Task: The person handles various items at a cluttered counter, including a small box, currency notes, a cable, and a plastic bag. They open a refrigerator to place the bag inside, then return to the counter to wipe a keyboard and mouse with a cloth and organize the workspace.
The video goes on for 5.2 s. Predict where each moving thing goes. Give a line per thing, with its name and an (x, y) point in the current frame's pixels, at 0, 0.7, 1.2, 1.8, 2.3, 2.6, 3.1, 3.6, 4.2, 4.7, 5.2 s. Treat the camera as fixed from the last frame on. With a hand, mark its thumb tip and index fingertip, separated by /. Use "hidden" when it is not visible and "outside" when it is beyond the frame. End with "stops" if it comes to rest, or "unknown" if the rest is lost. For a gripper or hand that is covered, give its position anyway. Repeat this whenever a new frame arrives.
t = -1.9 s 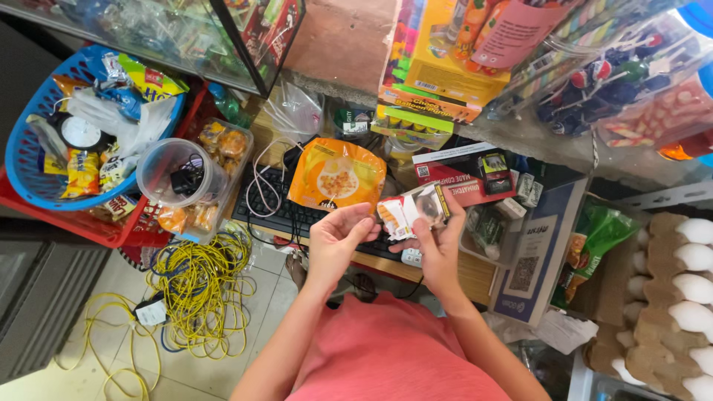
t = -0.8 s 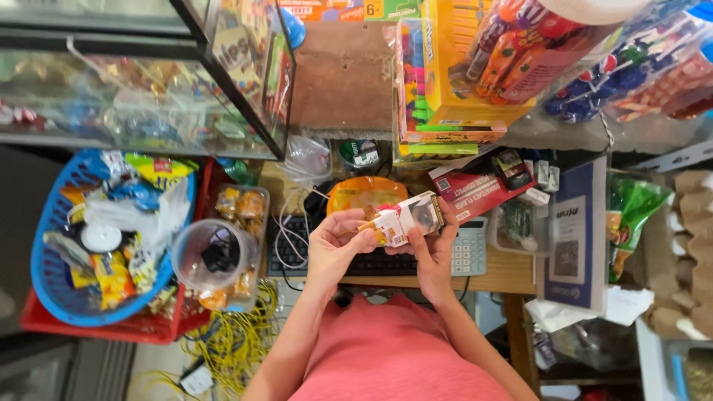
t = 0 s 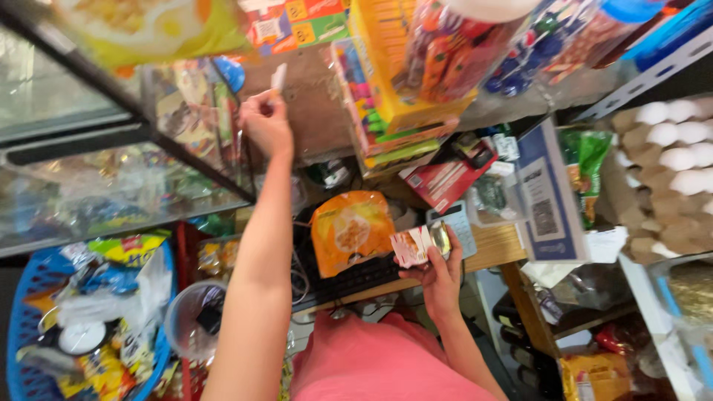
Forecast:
red and white cigarette pack: (421, 245) (442, 239) (447, 244) (451, 242) (460, 245) (461, 245) (465, 245) (471, 247) (461, 248) (443, 230) (494, 200)
loose cigarettes: (276, 82) (323, 85) (323, 85) hidden hidden hidden hidden hidden hidden hidden hidden
left hand: (276, 97)/(271, 98) (453, 275)/(423, 221) (469, 268)/(454, 224) (462, 280)/(457, 226) (472, 273)/(459, 262) (463, 278)/(453, 275) (469, 277)/(471, 274) (477, 284)/(478, 277) (481, 305)/(477, 302) (467, 291)/(459, 249) (342, 148)/(341, 123)
right hand: (433, 249)/(445, 225) (470, 240)/(465, 221) (473, 251)/(474, 228) (477, 252)/(481, 230) (480, 258)/(488, 222) (479, 264)/(502, 222) (483, 273)/(499, 218) (486, 272)/(499, 218) (487, 271)/(499, 218) (462, 245)/(465, 229) (515, 225)/(531, 218)

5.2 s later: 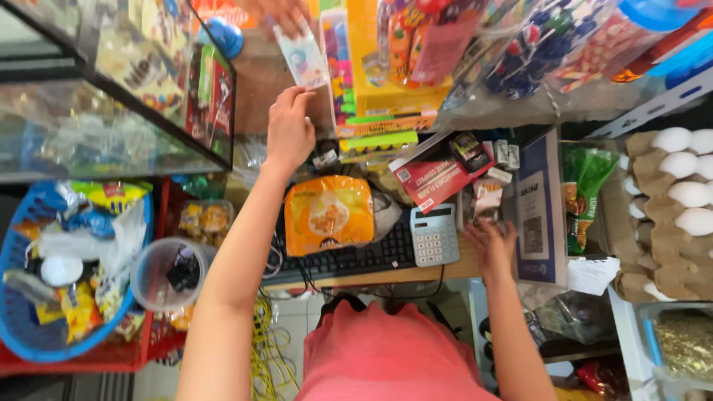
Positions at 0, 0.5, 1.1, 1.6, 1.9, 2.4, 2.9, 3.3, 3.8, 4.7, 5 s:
light blue banknote: (302, 55) (304, 90) (432, 262) (507, 293) (523, 301) (476, 321) (418, 331) (379, 341) (371, 350) (374, 333) (381, 340)
clear plastic money jar: (588, 338) (588, 338) (588, 338) (588, 338) (588, 338) (589, 324) (450, 317) (407, 321) (392, 325) stops
left hand: (308, 120)/(309, 94) (299, 137)/(316, 106) (385, 236)/(393, 224) (464, 276)/(472, 264) (463, 286)/(474, 286) (439, 295)/(445, 299) (396, 297)/(391, 301) (376, 325)/(372, 321) (367, 323)/(366, 315) (360, 323)/(368, 321) (379, 331)/(379, 324)
right hand: (486, 223)/(505, 218) (452, 248)/(455, 239) (443, 265)/(440, 254) (506, 303)/(503, 302) (523, 315)/(524, 310) (532, 336)/(533, 331) (427, 331)/(425, 327) (401, 335)/(400, 329) (375, 302)/(377, 302) (387, 321)/(388, 317) (402, 324)/(406, 323)

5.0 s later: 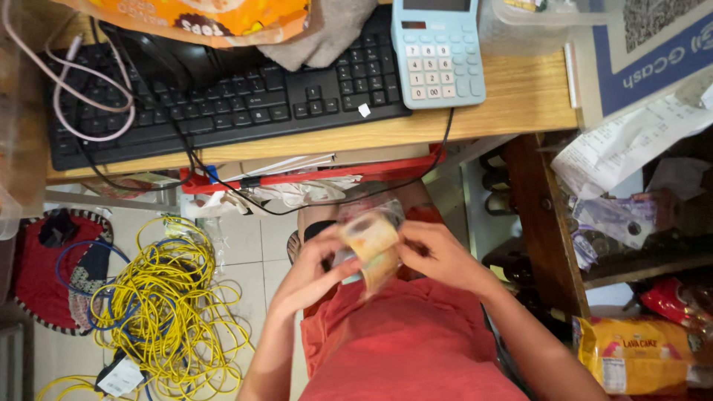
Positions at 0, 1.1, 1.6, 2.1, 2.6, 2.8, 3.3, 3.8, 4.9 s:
light blue banknote: (345, 267) (279, 239) (285, 236) hidden hidden hidden hidden hidden hidden
yellow banknote: (373, 247) (299, 221) (302, 221) (401, 232) (330, 212) (337, 200) (333, 175) (308, 177) (324, 200)
purple 100-peso banknotes: hidden hidden (372, 232) (497, 218) (408, 244) (371, 208) (345, 212) (283, 214) (297, 225)
left hand: (355, 262)/(355, 251) (301, 222)/(294, 212) (307, 222)/(301, 211) (402, 234)/(398, 228) (319, 203)/(319, 190) (346, 226)/(353, 225) (361, 232)/(352, 221) (267, 214)/(214, 186) (284, 224)/(292, 201)
right hand: (397, 248)/(405, 246) (376, 223)/(373, 207) (385, 255)/(386, 249) (517, 204)/(503, 207) (416, 224)/(416, 202) (389, 218)/(389, 192) (361, 207)/(359, 193) (360, 250)/(355, 244) (369, 226)/(363, 227)

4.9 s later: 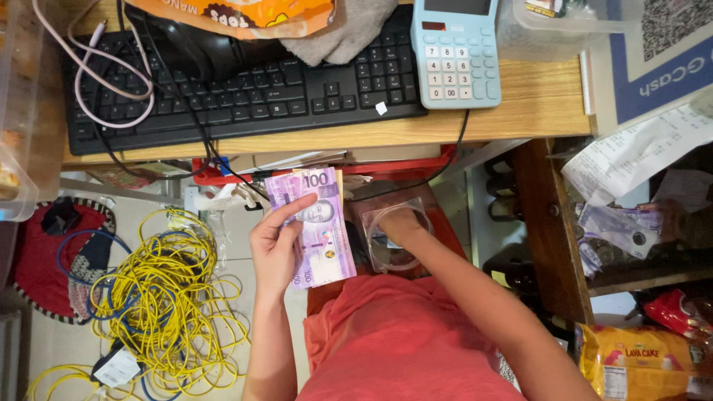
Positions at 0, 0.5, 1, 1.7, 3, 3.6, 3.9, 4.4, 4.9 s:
clear plastic money jar: (397, 235) (397, 235) (397, 235) (567, 207) outside stops
yellow banknote: (340, 200) (338, 195) (387, 198) (462, 222) hidden hidden hidden hidden hidden
purple 100-peso banknotes: (312, 225) (308, 210) (368, 217) (448, 212) hidden hidden hidden hidden hidden
left hand: (299, 224)/(307, 201) (316, 217)/(311, 200) (359, 233)/(366, 222) (448, 212)/(445, 200) unknown
right hand: (378, 226)/(372, 228) (382, 235)/(374, 229) (396, 218)/(394, 205) (550, 255)/(575, 261) unknown

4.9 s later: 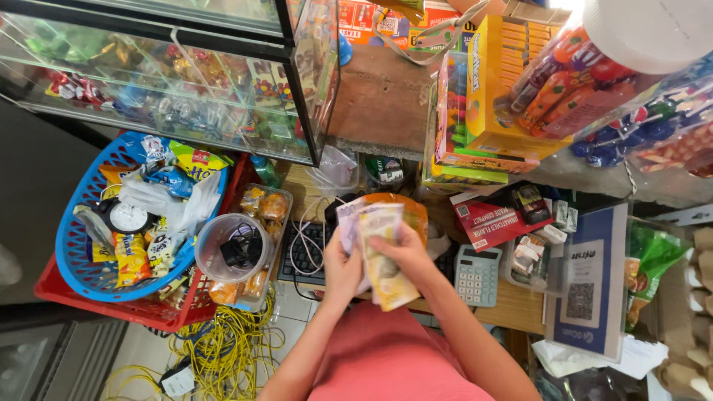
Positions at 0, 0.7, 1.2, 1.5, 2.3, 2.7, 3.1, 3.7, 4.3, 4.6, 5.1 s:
clear plastic money jar: (590, 389) (590, 389) (590, 389) (590, 389) outside outside (526, 382) (479, 388) (445, 400) outside outside
yellow banknote: (385, 256) (383, 81) (400, 71) (391, 92) hidden hidden hidden hidden hidden hidden hidden
purple 100-peso banknotes: (354, 234) (367, 77) (374, 68) (370, 78) hidden hidden hidden hidden hidden hidden hidden
left hand: (361, 237)/(360, 220) (331, 241)/(324, 224) (340, 245)/(333, 227) (345, 255)/(343, 237) (490, 376)/(504, 370) outside outside/(526, 378) outside/(455, 372) outside outside outside/(416, 397)
right hand: (377, 239)/(378, 227) (384, 67)/(421, 42) (351, 94)/(379, 57) (360, 223)/(356, 216) outside outside outside outside outside outside outside

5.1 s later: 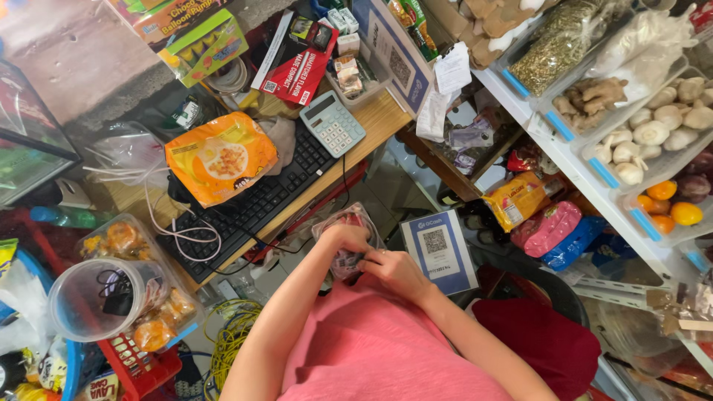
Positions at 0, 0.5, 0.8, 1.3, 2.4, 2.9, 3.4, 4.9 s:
clear plastic money jar: (346, 237) (369, 219) (423, 186) (467, 144) (483, 130) stops
blue 1000-peso banknotes: hidden (380, 217) (391, 173) (384, 137) (109, 63) (103, 47) stops
orange snack bag: (222, 158) (222, 158) (222, 158) (222, 158) (222, 158) (222, 158) (246, 211) outside
left hand: (367, 255)/(361, 245) (385, 227)/(381, 217) (386, 177)/(382, 149) (384, 138)/(373, 115) (74, 253)/(49, 260) outside (178, 254)/(114, 237) (250, 199)/(265, 212)
right hand: (369, 272)/(362, 267) (393, 252)/(386, 248) (434, 219)/(425, 213) (471, 149)/(471, 146) (130, 79)/(127, 67) (145, 244)/(140, 235) (240, 200)/(234, 197) (292, 129)/(281, 123)

